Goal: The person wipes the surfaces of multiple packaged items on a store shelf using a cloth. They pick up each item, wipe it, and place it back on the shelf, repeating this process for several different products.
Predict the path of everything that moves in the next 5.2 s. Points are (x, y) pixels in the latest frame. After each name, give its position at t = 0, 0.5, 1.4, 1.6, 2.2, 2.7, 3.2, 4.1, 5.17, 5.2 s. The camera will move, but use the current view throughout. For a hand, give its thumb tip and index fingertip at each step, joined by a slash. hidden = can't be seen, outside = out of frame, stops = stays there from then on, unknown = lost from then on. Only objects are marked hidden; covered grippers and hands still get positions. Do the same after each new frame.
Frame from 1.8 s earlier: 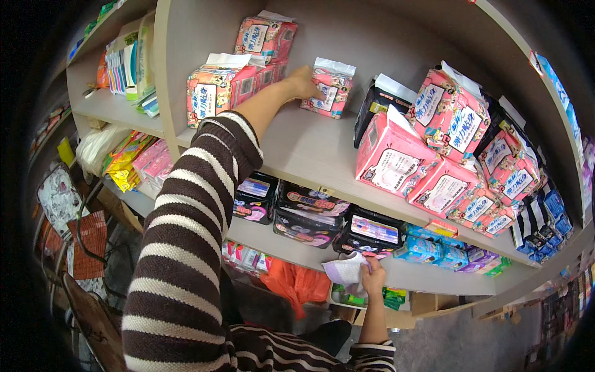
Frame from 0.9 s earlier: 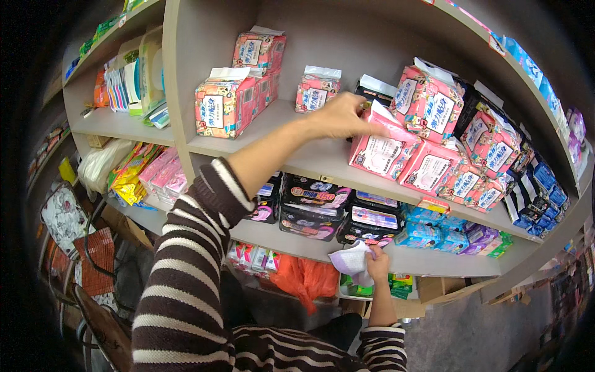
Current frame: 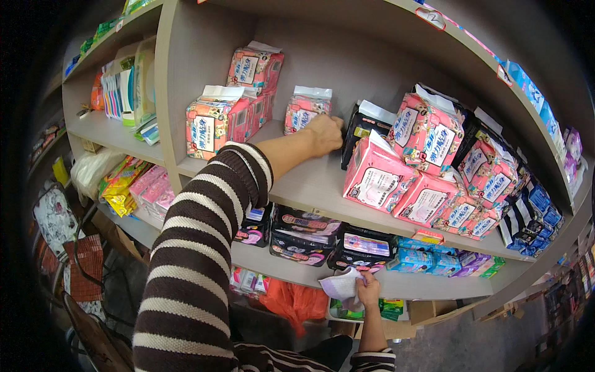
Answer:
pink sanitary pad pack: (308, 112) (289, 107) (286, 97) stops
pink sanitary pad pack: (426, 131) (426, 131) (424, 132) (419, 118) (319, 129) (329, 130) (325, 117) stops
pink sanitary pad pack: (378, 177) (378, 177) (378, 177) (378, 177) (378, 177) (378, 177) (378, 177) (379, 174) (273, 132) (274, 132)
left hand: (325, 142)/(326, 139) (305, 137)/(306, 134) (427, 131)/(404, 115) (423, 113)/(406, 97) (310, 129)/(308, 116) (317, 141)/(332, 105) (324, 137)/(332, 117) (374, 175)/(364, 138) (256, 134)/(284, 104) (254, 131)/(285, 105)

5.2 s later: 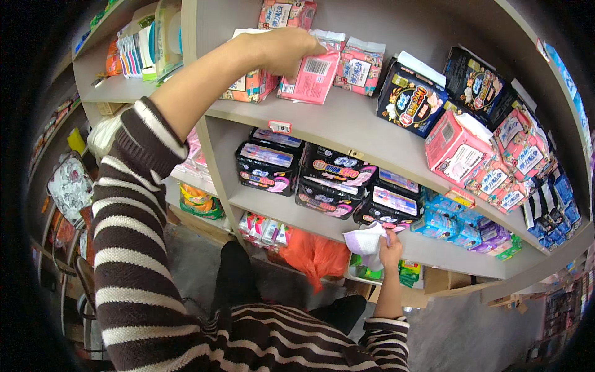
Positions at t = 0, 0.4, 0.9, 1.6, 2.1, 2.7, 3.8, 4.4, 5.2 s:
purple and white cloth: (365, 242) (356, 241) (277, 213) (208, 142) (218, 152) (213, 157) stops
pink sanitary pad pack: (310, 73) (310, 77) (296, 69) (327, 75) (324, 63) (302, 60) stops
pink sanitary pad pack: (457, 149) (457, 149) (457, 149) (457, 149) (457, 149) (457, 149) (441, 140) (372, 90) (351, 82)
left hand: (288, 73)/(321, 49) (307, 76)/(326, 45) (285, 209)/(288, 165) (224, 135)/(192, 119) (231, 148)/(214, 139) (225, 152)/(214, 142) stops
right hand: (382, 237)/(386, 231) (369, 239)/(372, 232) (271, 201)/(263, 182) (313, 68)/(333, 61) (342, 71)/(335, 45) (397, 75)/(398, 46) (465, 150)/(481, 141) (397, 103)/(395, 70) (380, 99)/(378, 69)

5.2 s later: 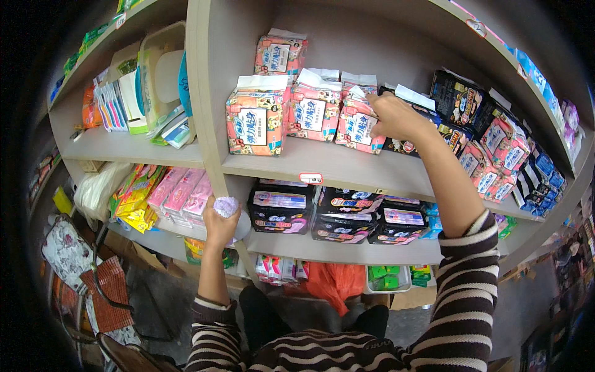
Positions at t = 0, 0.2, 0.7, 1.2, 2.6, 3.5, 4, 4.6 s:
purple and white cloth: (229, 210) (227, 211) (221, 212) (226, 210) (240, 224) (302, 172) (310, 171) (309, 172)
pink sanitary pad pack: (505, 142) (505, 142) (505, 142) (500, 134) (366, 142) (360, 131) (339, 50) (324, 61)
left hand: (239, 206)/(226, 198) (237, 207)/(224, 199) (231, 206)/(220, 197) (236, 205)/(223, 198) (244, 218)/(231, 199) (321, 166)/(304, 125) (315, 171)/(305, 154) (310, 173)/(303, 153)
right hand: (381, 132)/(374, 102) (372, 125)/(365, 97) (483, 102)/(502, 86) (505, 131)/(521, 113) (376, 155)/(391, 126) (378, 150)/(369, 103) (346, 55)/(351, 49) (335, 59)/(350, 58)

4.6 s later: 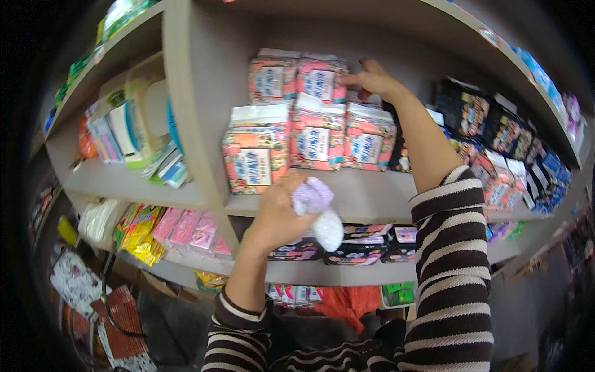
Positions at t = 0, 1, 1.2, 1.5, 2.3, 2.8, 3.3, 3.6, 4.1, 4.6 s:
purple and white cloth: (317, 206) (299, 204) (301, 203) (303, 202) (315, 207) (318, 212) (315, 212) (313, 211) (301, 207) (297, 205)
pink sanitary pad pack: (490, 179) (491, 187) (491, 187) (492, 186) (397, 72) (373, 81) (365, 81) (365, 81) (375, 78) (375, 78)
left hand: (318, 206)/(309, 186) (310, 198)/(299, 182) (310, 197)/(299, 181) (314, 199)/(301, 180) (322, 207)/(310, 186) (317, 210)/(310, 186) (319, 210)/(310, 186) (314, 209)/(305, 187) (309, 200)/(297, 180) (304, 196)/(295, 184)
right hand: (334, 77)/(349, 74) (487, 177)/(496, 159) (497, 204)/(498, 166) (497, 198)/(502, 174) (401, 71)/(403, 51) (371, 73)/(376, 61) (372, 82)/(369, 64) (370, 85)/(369, 67) (523, 152)/(529, 145) (505, 198)/(504, 189)

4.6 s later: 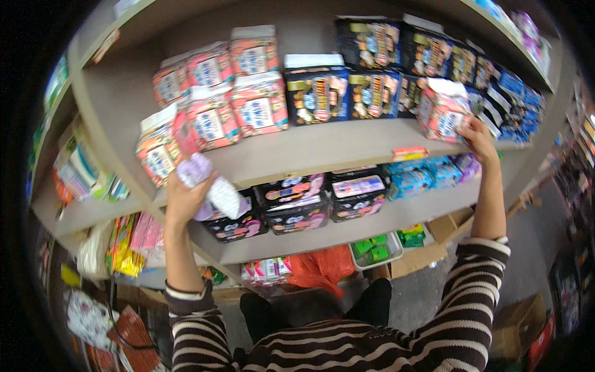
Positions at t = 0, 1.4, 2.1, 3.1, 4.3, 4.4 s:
purple and white cloth: (209, 184) (226, 175) (227, 175) (198, 223) (203, 167) (202, 171)
pink sanitary pad pack: (444, 112) (208, 60) (208, 71) (194, 78) stops
pink and orange sanitary pad pack: (162, 149) (162, 149) (162, 149) (164, 156) (255, 50) (253, 53)
left hand: (213, 175)/(203, 166) (230, 174)/(213, 154) (231, 174)/(214, 156) (205, 214)/(189, 207) (206, 157)/(196, 150) (210, 159)/(201, 152)
right hand: (457, 128)/(455, 119) (222, 66)/(232, 55) (216, 79)/(237, 68) (159, 165)/(167, 131) (271, 49)/(267, 21) (266, 53)/(259, 24)

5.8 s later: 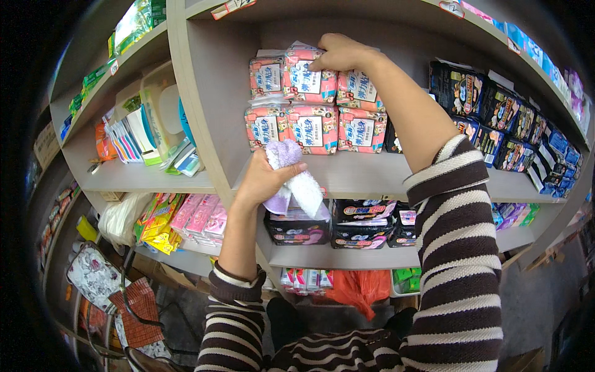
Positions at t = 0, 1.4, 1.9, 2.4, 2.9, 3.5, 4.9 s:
purple and white cloth: (292, 173) (275, 142) (378, 153) (482, 169) (490, 165) hidden (377, 280)
black and blue sanitary pad pack: (394, 136) (394, 136) (394, 136) (402, 127) (423, 116) (395, 317) (352, 315)
left hand: (303, 167)/(297, 161) (238, 160)/(223, 142) (347, 185)/(344, 161) (416, 94)/(413, 89) (431, 77)/(430, 72) (401, 290)/(404, 283) (361, 308)/(356, 281)
right hand: (309, 72)/(323, 62) (270, 145)/(254, 117) (333, 183)/(325, 178) (477, 169)/(473, 163) (498, 159)/(494, 151) (415, 329)/(403, 293) (365, 310)/(360, 287)

